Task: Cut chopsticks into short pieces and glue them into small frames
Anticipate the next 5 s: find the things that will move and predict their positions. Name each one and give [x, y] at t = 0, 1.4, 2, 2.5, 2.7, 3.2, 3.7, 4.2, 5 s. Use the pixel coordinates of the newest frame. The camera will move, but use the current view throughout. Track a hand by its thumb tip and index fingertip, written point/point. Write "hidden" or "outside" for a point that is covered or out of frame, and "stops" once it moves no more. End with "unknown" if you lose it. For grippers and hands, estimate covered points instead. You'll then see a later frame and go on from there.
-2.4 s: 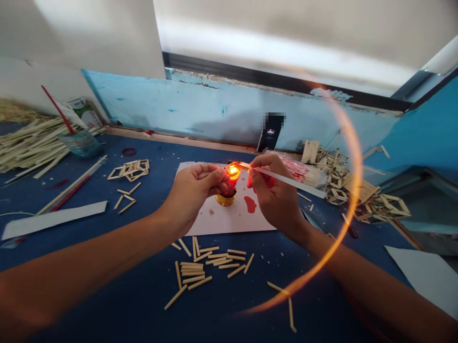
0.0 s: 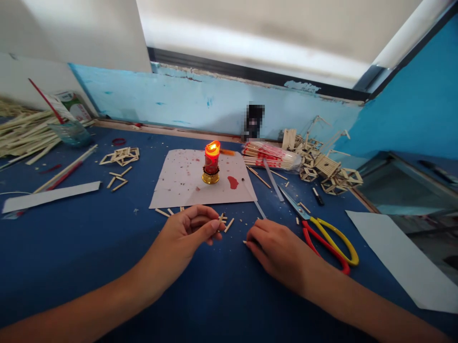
L-shaped glued chopstick piece: [246, 243] [229, 211] [228, 211] [227, 212] [227, 212] [226, 212] [227, 215] [227, 216] [225, 221]
right hand: [249, 244]/[249, 249] [234, 215]/[234, 211] [232, 215]/[232, 212] [231, 217]/[230, 214] [232, 217]/[231, 212] [230, 218]/[230, 213] [230, 216]/[228, 214] [230, 219]/[228, 216] [231, 227]/[226, 219]

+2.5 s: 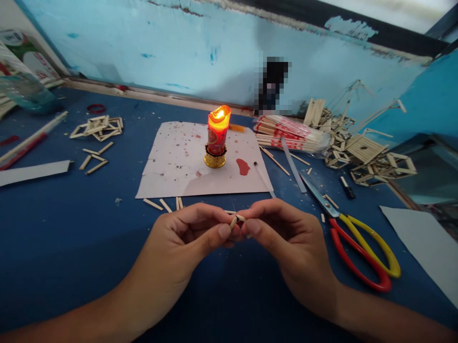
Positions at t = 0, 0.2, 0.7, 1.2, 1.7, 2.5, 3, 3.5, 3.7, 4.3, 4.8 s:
left hand: [238, 226]/[236, 223] [237, 223]/[236, 222] [235, 221]/[233, 219] [236, 221]/[234, 220] [236, 227]/[235, 221] [237, 234]/[238, 226] [235, 237]/[239, 230] [232, 238]/[239, 234] [232, 237]/[238, 235] [237, 234]/[241, 225] [237, 243]/[235, 228]
right hand: [246, 224]/[246, 221] [247, 224]/[247, 218] [243, 223]/[245, 218] [243, 220]/[241, 218] [243, 224]/[241, 221] [243, 234]/[239, 227] [241, 238]/[239, 234] [241, 237]/[235, 234] [240, 237]/[234, 234] [241, 233]/[238, 230] [238, 235]/[233, 231]

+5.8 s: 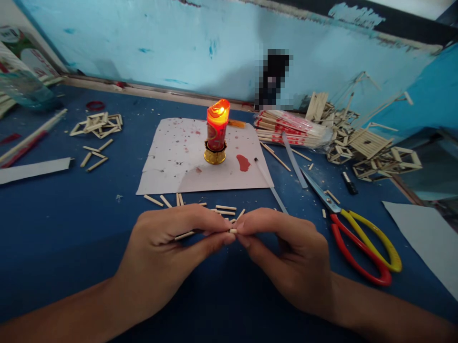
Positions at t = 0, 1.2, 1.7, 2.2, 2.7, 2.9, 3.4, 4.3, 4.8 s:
short wooden chopstick piece: hidden hidden [221, 238] [220, 258] [219, 281] [208, 278] [218, 262] [228, 257] [224, 242]
L-shaped glued chopstick piece: [234, 232] [233, 232] [252, 232] [254, 252] [247, 293] [236, 290] [247, 266] [237, 258] [244, 243]
left hand: [231, 235]/[233, 237] [227, 231]/[230, 237] [232, 225]/[227, 229] [232, 238]/[227, 240] [223, 275]/[233, 282] [213, 278]/[225, 277] [224, 265]/[229, 267] [221, 254]/[232, 258] [229, 238]/[233, 241]
right hand: [242, 239]/[237, 238] [240, 237]/[234, 237] [276, 204]/[249, 209] [269, 232]/[240, 226] [252, 220]/[237, 229] [249, 224]/[236, 235] [249, 262]/[238, 259] [239, 263]/[241, 265] [245, 249]/[241, 245]

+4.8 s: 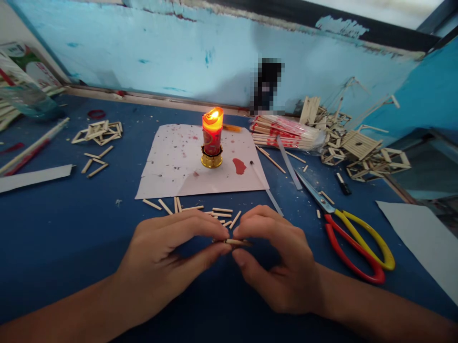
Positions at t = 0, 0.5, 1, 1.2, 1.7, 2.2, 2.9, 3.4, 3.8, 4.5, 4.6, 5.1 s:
short wooden chopstick piece: [218, 242] hidden hidden hidden [228, 267] hidden hidden hidden hidden hidden hidden hidden
L-shaped glued chopstick piece: [238, 243] [229, 244] [227, 243] [228, 236] [259, 283] [261, 293] [254, 302] [228, 301] [239, 258] [233, 255] [232, 255] [229, 234]
left hand: [223, 239]/[227, 241] [225, 244]/[224, 250] [221, 240]/[223, 248] [221, 235]/[227, 238] [232, 259]/[229, 251] [237, 274]/[239, 263] [236, 273]/[237, 262] [235, 256]/[248, 252] [223, 243]/[239, 243] [229, 243]/[230, 250] [228, 240]/[229, 249] [213, 226]/[223, 231]
right hand: [239, 249]/[234, 245] [240, 248]/[232, 256] [237, 248]/[230, 254] [237, 247]/[231, 240] [238, 238]/[228, 255] [227, 285]/[225, 269] [245, 237]/[241, 252] [242, 241]/[246, 259] [237, 250]/[241, 258] [231, 247]/[230, 255] [231, 245]/[230, 254] [229, 239]/[228, 248]

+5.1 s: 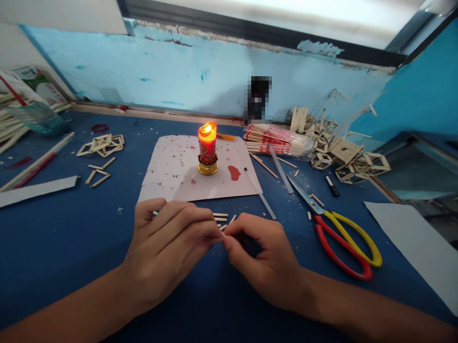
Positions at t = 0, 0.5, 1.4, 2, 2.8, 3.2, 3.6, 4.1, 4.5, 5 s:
short wooden chopstick piece: hidden hidden hidden hidden [239, 216] [235, 224] [233, 224] [234, 235] [227, 266] [223, 265]
L-shaped glued chopstick piece: [223, 235] [228, 223] [237, 144] [244, 132] [257, 236] [249, 244] [248, 245] [247, 247] [254, 277] [251, 263]
left hand: [209, 228]/[217, 232] [216, 263]/[225, 269] [176, 147]/[174, 148] [163, 154]/[160, 157] [185, 179]/[184, 180] [182, 173]/[187, 185] [183, 187]/[172, 194] [173, 179]/[173, 176] [221, 236]/[222, 240] [235, 265]/[226, 258]
right hand: [223, 240]/[223, 249] [229, 226]/[229, 236] [238, 149]/[238, 159] [246, 141]/[246, 148] [252, 216]/[252, 228] [244, 226]/[247, 237] [240, 236]/[240, 240] [250, 237]/[247, 246] [242, 252]/[250, 269] [246, 245]/[234, 250]

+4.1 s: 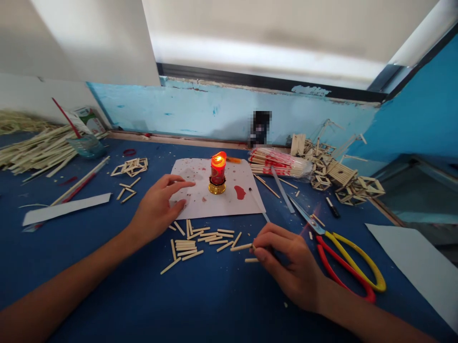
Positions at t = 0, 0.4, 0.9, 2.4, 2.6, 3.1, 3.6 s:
short wooden chopstick piece: [242, 248] [236, 273] [233, 273] [224, 256] [224, 260] [229, 271] [227, 246]
L-shaped glued chopstick piece: [253, 259] [259, 284] [257, 272] [250, 249] [250, 247] [253, 258] [248, 251]
left hand: [190, 196]/[190, 193] [231, 246]/[232, 250] [243, 273]/[235, 267] [235, 249]/[232, 251] [236, 247]/[228, 254] [224, 235]/[229, 261] [232, 255]/[232, 263]
right hand: [256, 250]/[253, 258] [249, 261]/[256, 278] [252, 255]/[242, 260] [258, 244]/[245, 243] [252, 253]/[241, 244] [250, 263]/[248, 257] [244, 256]/[248, 252]

